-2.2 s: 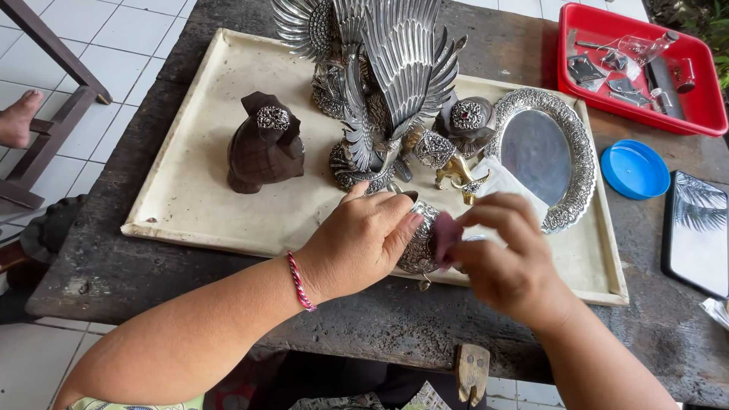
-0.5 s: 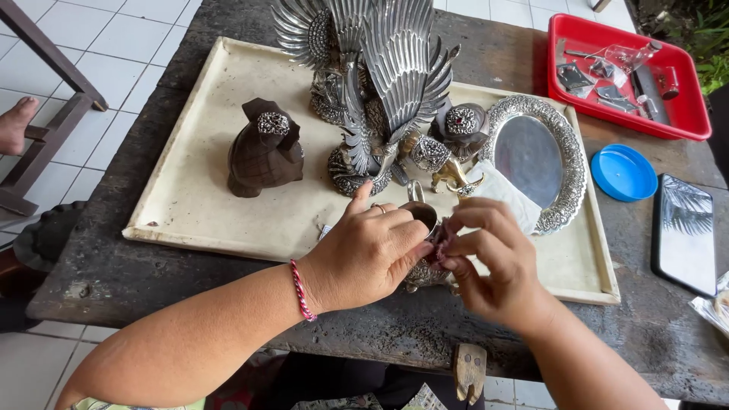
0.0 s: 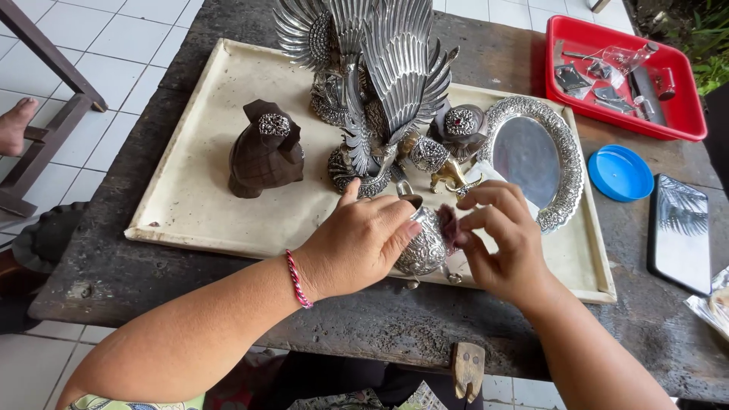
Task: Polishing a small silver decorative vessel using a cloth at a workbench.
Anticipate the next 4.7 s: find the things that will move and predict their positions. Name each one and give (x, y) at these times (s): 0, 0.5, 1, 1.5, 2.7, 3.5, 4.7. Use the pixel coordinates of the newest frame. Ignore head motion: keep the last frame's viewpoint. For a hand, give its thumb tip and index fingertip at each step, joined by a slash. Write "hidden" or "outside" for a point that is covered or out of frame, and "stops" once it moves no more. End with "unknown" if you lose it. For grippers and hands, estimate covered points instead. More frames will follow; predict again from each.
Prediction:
small maroon polishing cloth: (450, 229) (440, 238) (432, 238) (451, 217) (455, 227) (447, 232) (435, 245)
left hand: (417, 227)/(407, 227) (411, 219)/(406, 220) (420, 233)/(411, 233) (426, 236)/(421, 234) (428, 267)/(402, 263) (423, 260)/(391, 260) (411, 242)/(391, 245)
right hand: (453, 230)/(464, 229) (437, 248)/(447, 248) (432, 253)/(441, 245) (454, 217)/(459, 221) (462, 233)/(468, 230) (455, 241)/(458, 246) (429, 267)/(440, 257)

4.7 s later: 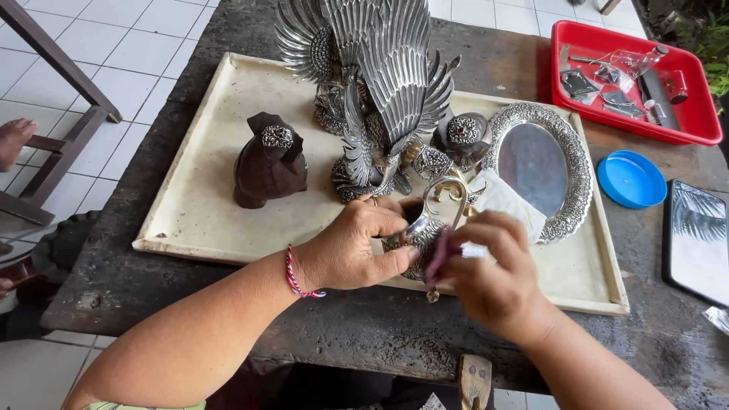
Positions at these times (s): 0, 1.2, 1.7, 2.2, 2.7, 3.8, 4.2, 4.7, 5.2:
small engraved silver jug: (421, 243) (420, 242) (427, 243) (426, 246) (422, 245) (425, 250) (424, 251) (433, 256) (432, 257)
small maroon polishing cloth: (439, 256) (436, 258) (452, 240) (455, 236) (437, 260) (444, 267) (444, 266) (457, 238) (453, 248)
left hand: (414, 253)/(395, 256) (422, 262)/(382, 267) (421, 255)/(379, 256) (416, 256)/(393, 260) (426, 268)/(398, 269) (434, 275)/(393, 277) (433, 277)/(392, 279) (424, 274)/(389, 273) (425, 275)/(390, 273)
right hand: (432, 279)/(444, 268) (434, 277)/(447, 274) (454, 254)/(463, 243) (454, 256)/(463, 240) (431, 283)/(436, 272) (445, 291)/(437, 278) (444, 292)/(440, 274) (468, 246)/(475, 240) (458, 257)/(458, 258)

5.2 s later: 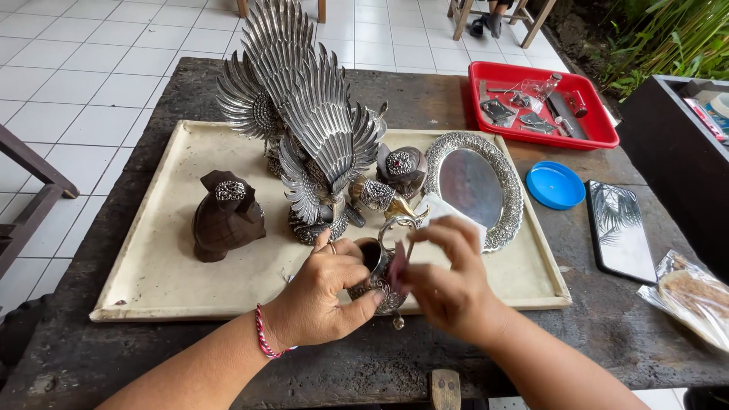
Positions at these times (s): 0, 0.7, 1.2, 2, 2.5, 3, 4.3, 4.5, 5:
small engraved silver jug: (384, 279) (384, 280) (383, 284) (388, 286) (390, 283) (381, 279) (387, 279) (381, 278) (401, 292)
small maroon polishing cloth: (399, 268) (396, 254) (387, 275) (398, 281) (399, 259) (392, 283) (393, 258) (391, 283) (421, 302)
left hand: (380, 297)/(348, 301) (379, 298)/(348, 304) (384, 305)/(367, 311) (388, 315)/(374, 321) (382, 303)/(355, 311) (384, 304)/(363, 313) (379, 297)/(350, 303) (386, 304)/(368, 312) (398, 324)/(362, 340)
right hand: (404, 275)/(405, 276) (404, 255)/(402, 250) (404, 299)/(388, 286) (410, 299)/(402, 288) (409, 272)/(406, 257) (397, 310)/(398, 293) (405, 272)/(402, 255) (398, 305)/(395, 286) (427, 316)/(427, 306)

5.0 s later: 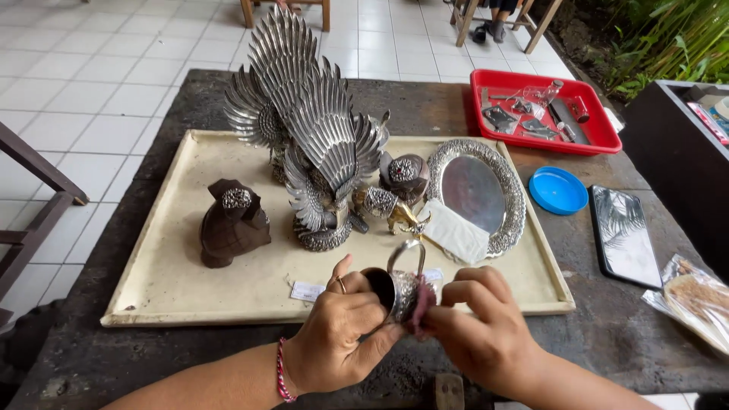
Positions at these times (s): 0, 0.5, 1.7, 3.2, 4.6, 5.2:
small maroon polishing cloth: (423, 305) (436, 305) (440, 311) (428, 308) (443, 330) (418, 312)
left hand: (400, 327)/(364, 344) (404, 335)/(379, 343) (400, 325)/(378, 333) (387, 299)/(382, 301) (394, 315)/(376, 324) (399, 318)/(373, 331)
right hand: (429, 320)/(429, 309) (447, 309)/(447, 314) (447, 316)/(449, 316) (429, 310)/(435, 316) (452, 321)/(455, 328) (419, 325)/(419, 324)

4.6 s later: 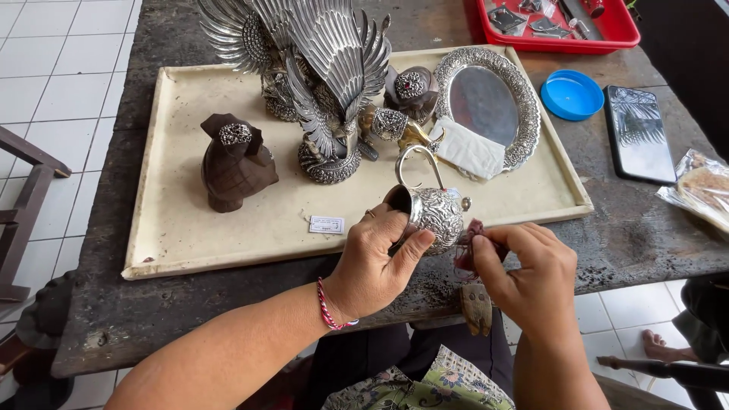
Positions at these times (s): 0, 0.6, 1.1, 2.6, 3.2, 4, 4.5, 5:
small maroon polishing cloth: (472, 247) (448, 231) (465, 214) (444, 255) (462, 237) (448, 246) (455, 249) (468, 215)
right hand: (480, 237)/(483, 244) (451, 244)/(451, 242) (478, 219)/(477, 228) (452, 245)/(440, 260) (476, 234)/(466, 234) (451, 245)/(451, 245) (460, 242)/(452, 257) (472, 209)/(468, 213)

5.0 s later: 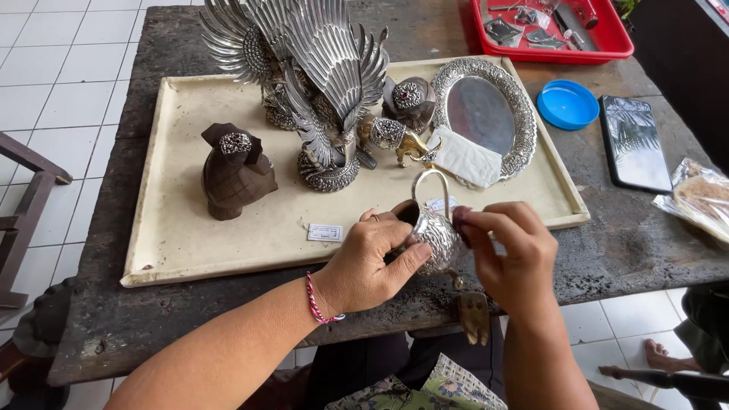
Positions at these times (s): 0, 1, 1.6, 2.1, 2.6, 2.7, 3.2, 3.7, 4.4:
small maroon polishing cloth: (465, 223) (465, 236) (462, 233) (441, 252) (460, 217) (452, 235) (455, 237) (457, 242) (438, 261)
left hand: (427, 246)/(410, 257) (428, 251)/(401, 263) (424, 240)/(407, 253) (430, 247)/(411, 258) (425, 259)/(392, 263) (424, 258)/(392, 261) (425, 249)/(396, 255) (423, 243)/(408, 252) (425, 244)/(410, 252)
right hand: (469, 218)/(464, 221) (471, 232)/(468, 232) (472, 228)/(465, 240) (447, 246)/(442, 256) (467, 218)/(462, 213) (463, 233)/(454, 230) (468, 231)/(457, 234) (464, 242)/(459, 245) (442, 253)/(440, 265)

